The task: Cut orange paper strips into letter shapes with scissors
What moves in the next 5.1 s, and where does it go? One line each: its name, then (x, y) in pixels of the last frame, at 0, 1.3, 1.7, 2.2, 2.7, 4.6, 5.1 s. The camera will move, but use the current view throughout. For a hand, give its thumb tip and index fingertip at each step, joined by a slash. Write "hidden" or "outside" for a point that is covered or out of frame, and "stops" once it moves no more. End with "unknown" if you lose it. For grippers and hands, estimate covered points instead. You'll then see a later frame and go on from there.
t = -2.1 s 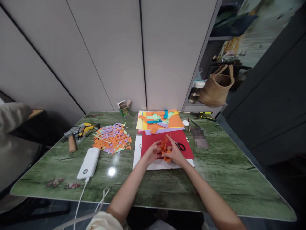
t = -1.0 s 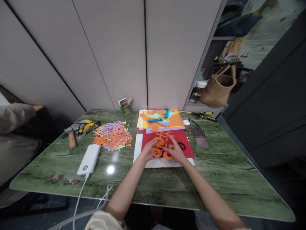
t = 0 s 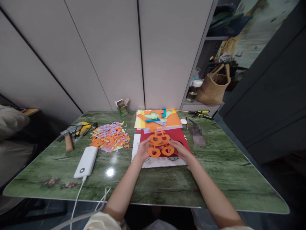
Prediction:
orange double-happiness paper cutout: (160, 144) (163, 145) (164, 145) (149, 133) (116, 137) hidden hidden
left hand: (151, 139)/(156, 135) (154, 139)/(153, 137) (160, 147)/(156, 137) (144, 136)/(142, 132) (115, 136)/(110, 134) unknown
right hand: (169, 142)/(166, 143) (170, 142)/(168, 142) (171, 140)/(169, 140) (175, 137)/(172, 135) (172, 140)/(170, 138) (170, 142)/(167, 141) (170, 142)/(167, 142)

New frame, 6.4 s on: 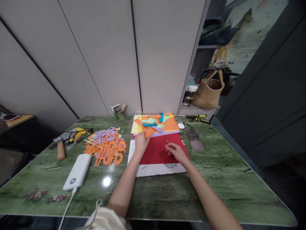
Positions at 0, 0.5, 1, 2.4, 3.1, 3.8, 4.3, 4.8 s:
folded orange paper strip: (149, 132) (164, 145) (159, 160) (162, 164) (160, 164) (159, 163) (155, 157) (154, 157)
left hand: (148, 137)/(146, 133) (161, 155)/(159, 144) (156, 148)/(156, 149) (157, 150)/(158, 152) (157, 150)/(157, 149) (157, 150)/(156, 148) (152, 146)/(151, 145) (151, 145)/(151, 144)
right hand: (167, 147)/(166, 148) (170, 143)/(169, 144) (160, 153)/(160, 152) (164, 148)/(163, 151) (164, 148)/(163, 151) (164, 148)/(162, 151) (170, 147)/(171, 147) (174, 150)/(177, 150)

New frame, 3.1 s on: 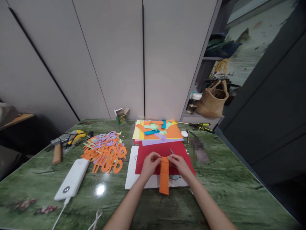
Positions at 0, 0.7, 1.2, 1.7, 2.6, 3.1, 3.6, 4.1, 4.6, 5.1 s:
folded orange paper strip: (164, 175) (164, 174) (159, 167) (158, 167) (152, 168) (153, 171) stops
black-handled scissors: (175, 157) (175, 157) (175, 157) (176, 158) (173, 166) stops
left hand: (161, 159)/(161, 158) (161, 159)/(160, 157) (156, 154)/(155, 153) (154, 153)/(154, 151) (154, 155)/(155, 153) (156, 156)/(157, 154) stops
right hand: (169, 157)/(168, 161) (169, 157)/(166, 160) (175, 157)/(175, 157) (178, 160)/(181, 161) (176, 167)/(176, 173) stops

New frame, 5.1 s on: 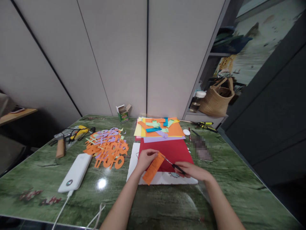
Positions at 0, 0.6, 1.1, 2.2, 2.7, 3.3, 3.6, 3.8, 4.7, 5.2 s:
folded orange paper strip: (154, 168) (154, 168) (154, 168) (154, 169) (154, 169) (153, 166) (155, 168) (157, 169) (156, 167) (157, 177)
black-handled scissors: (174, 165) (174, 166) (174, 165) (173, 165) (173, 166) (171, 165) (166, 163) (165, 163) (165, 164) (173, 157)
left hand: (158, 154)/(159, 152) (157, 154)/(159, 152) (157, 154)/(159, 152) (158, 154)/(160, 153) (158, 154)/(160, 153) (156, 152)/(157, 150) (158, 153)/(156, 149) (158, 153)/(155, 149) (154, 151)/(152, 149) (164, 165)/(166, 163)
right hand: (176, 166)/(177, 173) (176, 167)/(178, 173) (176, 167)/(177, 174) (175, 167)/(176, 174) (175, 167)/(176, 174) (172, 167)/(172, 174) (169, 165)/(168, 173) (167, 165)/(166, 172) (168, 165)/(166, 173) (170, 165)/(172, 162)

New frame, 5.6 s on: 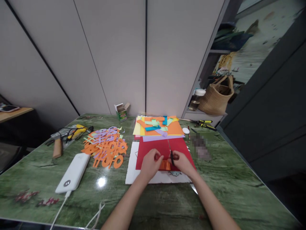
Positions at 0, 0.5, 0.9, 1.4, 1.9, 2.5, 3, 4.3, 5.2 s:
folded orange paper strip: (164, 165) (162, 146) (161, 143) (152, 138) (156, 139) stops
black-handled scissors: (172, 155) (175, 151) (172, 154) (164, 163) (166, 162) stops
left hand: (163, 159)/(162, 158) (166, 157)/(165, 158) (161, 153)/(160, 155) (154, 149)/(155, 150) (158, 151)/(158, 152) (158, 151)/(158, 152) (157, 151)/(158, 151) stops
right hand: (169, 160)/(171, 159) (170, 154)/(172, 154) (167, 157)/(169, 155) (161, 165)/(162, 173) (164, 162)/(163, 171) (164, 162)/(164, 170) (163, 162)/(164, 172) (161, 164)/(164, 172) (166, 161)/(164, 172)

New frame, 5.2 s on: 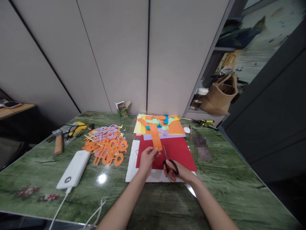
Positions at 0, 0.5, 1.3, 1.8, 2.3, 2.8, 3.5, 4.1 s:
folded orange paper strip: (156, 137) (161, 139) (148, 141) (145, 147) (146, 148) (147, 147) (152, 148) (152, 149)
black-handled scissors: (168, 161) (171, 155) (166, 160) (164, 163) (166, 160) (165, 162) (166, 159) (166, 159)
left hand: (157, 149)/(157, 150) (160, 151)/(159, 152) (155, 149)/(152, 152) (156, 150)/(155, 151) (157, 150)/(157, 152) (158, 150)/(158, 151) (164, 154)/(164, 159) (163, 156)/(164, 160)
right hand: (167, 160)/(165, 171) (169, 155)/(167, 163) (165, 160)/(164, 169) (161, 163)/(160, 173) (164, 162)/(164, 171) (163, 162)/(163, 172) (165, 157)/(162, 166) (164, 158)/(161, 166)

